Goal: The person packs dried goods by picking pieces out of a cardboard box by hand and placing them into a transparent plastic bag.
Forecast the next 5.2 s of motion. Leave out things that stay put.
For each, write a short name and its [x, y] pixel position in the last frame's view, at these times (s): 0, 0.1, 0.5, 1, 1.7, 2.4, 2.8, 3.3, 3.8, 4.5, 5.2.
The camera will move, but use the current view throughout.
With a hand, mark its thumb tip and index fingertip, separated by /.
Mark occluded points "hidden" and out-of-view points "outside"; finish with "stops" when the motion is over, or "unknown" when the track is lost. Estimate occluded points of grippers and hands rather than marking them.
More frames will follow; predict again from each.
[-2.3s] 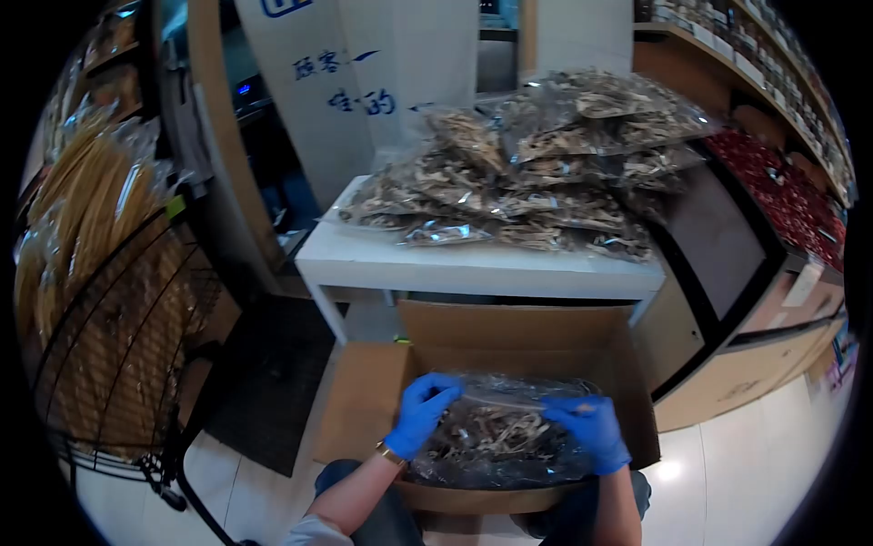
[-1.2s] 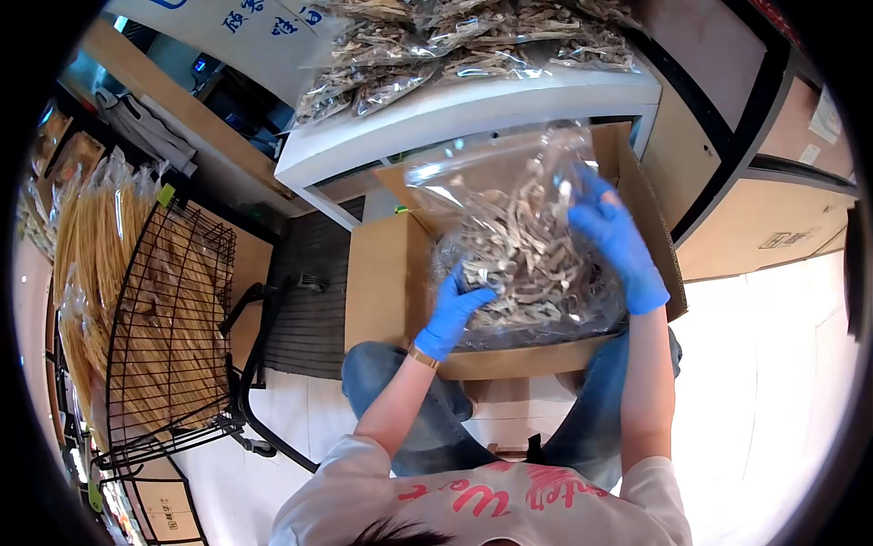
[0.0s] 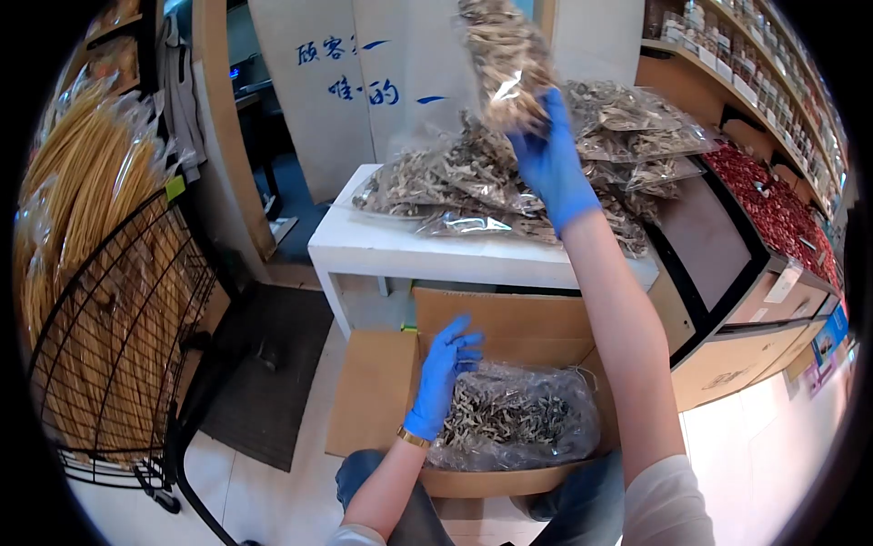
filled clear bag of dried mushrooms: [507, 61] [498, 68] [502, 107] [490, 106] hidden hidden hidden hidden hidden [493, 104] [493, 104]
clear zip bag: hidden hidden hidden hidden hidden hidden [398, 333] [530, 390] [518, 390] [542, 422] [519, 436]
left hand: [452, 341]/[464, 319] [466, 348]/[474, 326] [493, 366]/[502, 342] [501, 373]/[507, 345] [367, 321]/[376, 311] [409, 334]/[414, 317] [441, 373]/[437, 373] [480, 376]/[455, 351] [512, 396]/[521, 392] [531, 403]/[525, 422] [530, 409]/[524, 424]
right hand: [556, 89]/[533, 90] [537, 81]/[510, 86] [519, 132]/[502, 140] [501, 146]/[463, 119] [478, 326]/[463, 306] [474, 306]/[474, 296] [472, 367]/[480, 337] [584, 370]/[573, 352] [550, 393]/[551, 363] [528, 411]/[522, 412] [522, 421]/[515, 405]

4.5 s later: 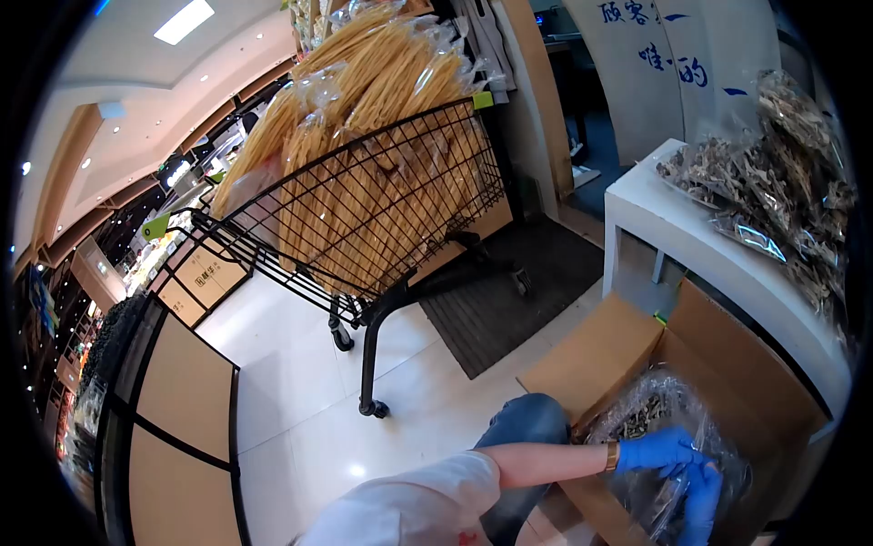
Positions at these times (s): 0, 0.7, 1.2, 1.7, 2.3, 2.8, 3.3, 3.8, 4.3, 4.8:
clear zip bag: [689, 485] [663, 483] [684, 485] [667, 487] [687, 437] [700, 457] [662, 483] [701, 439] [682, 371] [706, 388]
left hand: [699, 457]/[680, 472] [693, 463]/[677, 475] [692, 452]/[676, 466] [681, 457]/[669, 469] [680, 471]/[675, 469] outside/[642, 544] [627, 526]/[689, 501] [693, 421]/[707, 407] [677, 341]/[685, 328] [684, 376]/[692, 359]
right hand: [690, 465]/[685, 463] [678, 471]/[686, 451] [704, 461]/[706, 454] [678, 464]/[678, 459] [698, 443]/[688, 425] [662, 459]/[697, 417] [635, 497]/[646, 478] [772, 454]/[765, 445] [650, 483]/[677, 471] [657, 460]/[687, 442]

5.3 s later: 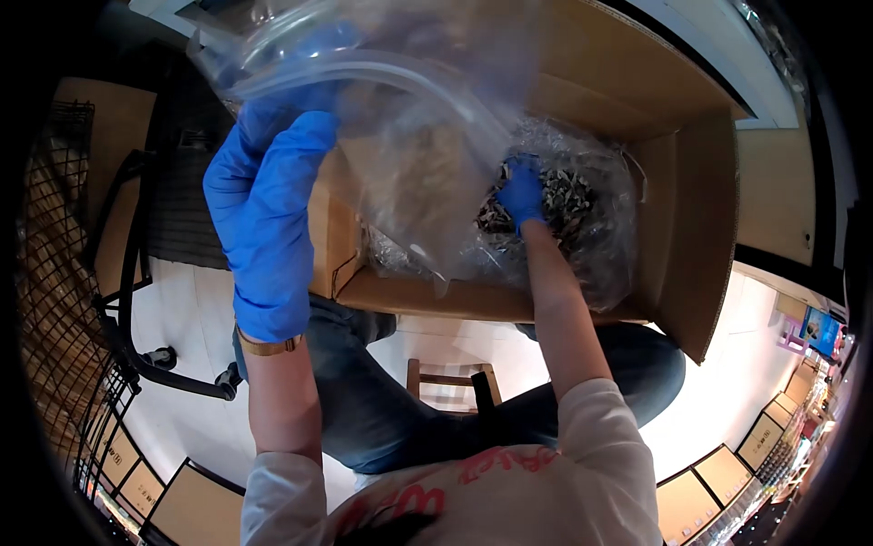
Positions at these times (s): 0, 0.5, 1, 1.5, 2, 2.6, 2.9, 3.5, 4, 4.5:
clear zip bag: [402, 123] [416, 129] [433, 120] [405, 141] [431, 170] [552, 246] [561, 250] [555, 249] [553, 247] [543, 237]
handful of dried mushrooms: hidden hidden hidden hidden [599, 190] [735, 233] [704, 216] [654, 222] [621, 239] hidden
left hand: [310, 140]/[304, 97] [316, 137]/[305, 88] [328, 139]/[322, 83] [297, 110]/[295, 63] [362, 121]/[363, 68] [553, 237]/[563, 176] [556, 237]/[566, 177] [549, 234]/[559, 173] [547, 232]/[557, 176] [538, 207]/[541, 157]
right hand: [498, 184]/[506, 161] [511, 179]/[513, 156] [506, 180]/[513, 162] [532, 195]/[543, 162] [576, 212]/[588, 175] [732, 207]/[752, 195] [695, 201]/[710, 172] [621, 257]/[666, 175] [621, 241]/[654, 176] [666, 200]/[675, 169]

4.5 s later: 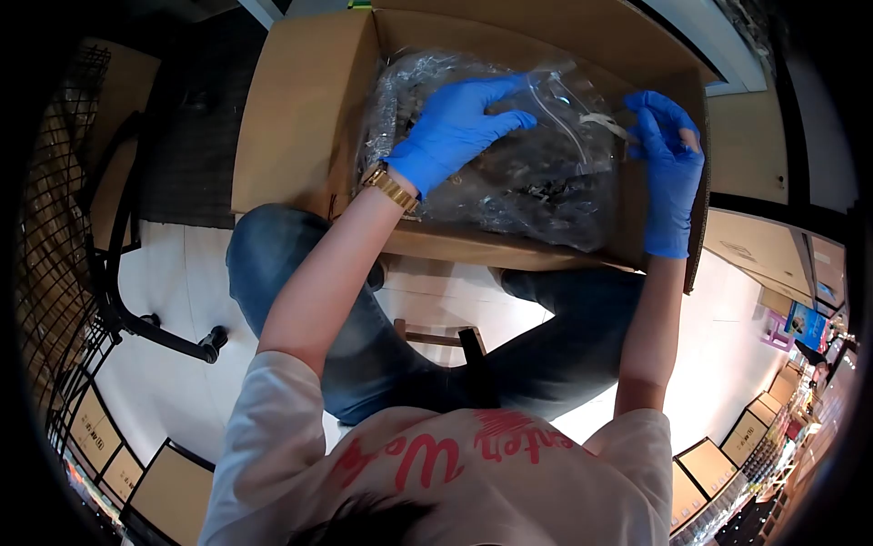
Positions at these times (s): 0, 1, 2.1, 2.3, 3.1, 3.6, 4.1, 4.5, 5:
clear zip bag: [532, 150] [473, 60] [471, 38] [465, 30] [460, 31] [454, 33] [465, 24] [461, 27] [538, 65]
large plastic liner bag of dried mushrooms: [491, 171] [491, 171] [491, 171] [491, 171] [491, 171] [491, 165] [495, 161] [501, 158] [512, 160]
left hand: [527, 122]/[529, 85] [459, 10]/outside [464, 18]/outside [457, 14]/outside [452, 8]/outside [445, 6]/outside outside outside [497, 35]/outside
right hand: [637, 118]/[642, 95] [406, 212]/[412, 211] [405, 175]/[392, 158] [406, 174]/[394, 156] [413, 169]/[405, 149] [414, 170]/[407, 150] [426, 160]/[421, 142] [478, 167]/[476, 152] [576, 153]/[578, 118]

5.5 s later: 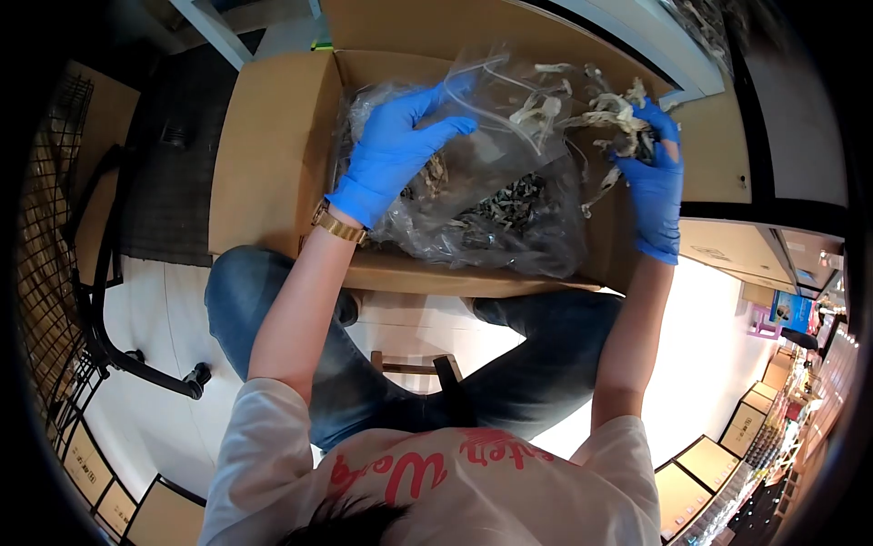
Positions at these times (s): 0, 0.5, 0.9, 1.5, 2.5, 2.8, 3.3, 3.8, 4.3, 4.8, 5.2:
clear zip bag: [484, 143] [505, 177] [503, 190] [505, 194] [488, 138] [480, 119] [489, 127] [487, 129] [486, 139] [486, 153] [504, 182]
handful of dried mushrooms: [611, 120] [630, 132] [567, 150] [547, 153] hidden hidden hidden hidden hidden hidden hidden
left hand: [466, 128]/[468, 88] [492, 163]/[484, 123] [494, 171]/[491, 127] [499, 179]/[498, 129] [465, 130]/[464, 90] [455, 105]/[446, 63] [465, 123]/[461, 83] [464, 123]/[463, 83] [469, 129]/[469, 87] [471, 141]/[470, 103] [500, 170]/[495, 134]
right hand: [614, 146]/[632, 111] [636, 158]/[653, 122] [570, 175]/[565, 121] [552, 176]/[552, 132] [558, 179]/[548, 168] [483, 218]/[483, 176] [474, 195]/[482, 178] [490, 193]/[497, 180] [521, 188]/[524, 169] [625, 157]/[640, 127] [601, 144]/[623, 111]

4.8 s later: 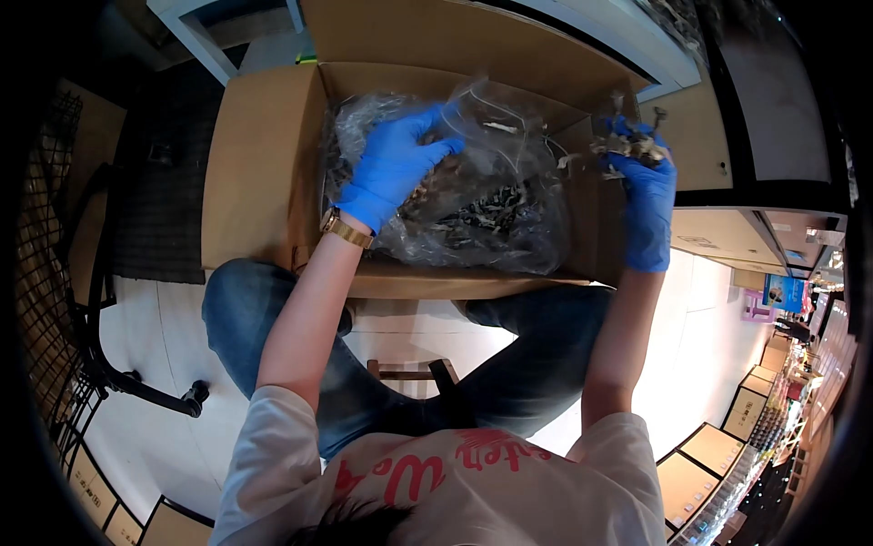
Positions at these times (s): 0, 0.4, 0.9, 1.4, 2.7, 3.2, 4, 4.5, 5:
clear zip bag: [471, 157] [489, 184] [477, 189] [483, 190] [487, 187] [476, 170] [475, 159] [484, 164] [483, 161]
handful of dried mushrooms: [629, 143] [612, 141] [524, 149] [524, 168] hidden hidden hidden hidden hidden
left hand: [456, 146]/[453, 109] [484, 172]/[478, 138] [478, 173]/[478, 143] [480, 176]/[480, 144] [475, 181]/[473, 155] [462, 158]/[457, 127] [467, 159]/[464, 124] [468, 161]/[466, 127] [468, 164]/[467, 131]
right hand: [605, 152]/[618, 123] [580, 142]/[600, 108] [525, 169]/[527, 117] [556, 163]/[547, 146] [537, 165]/[535, 123] [548, 171]/[547, 163] [487, 220]/[472, 215] [476, 220]/[467, 214] [470, 226]/[466, 224]

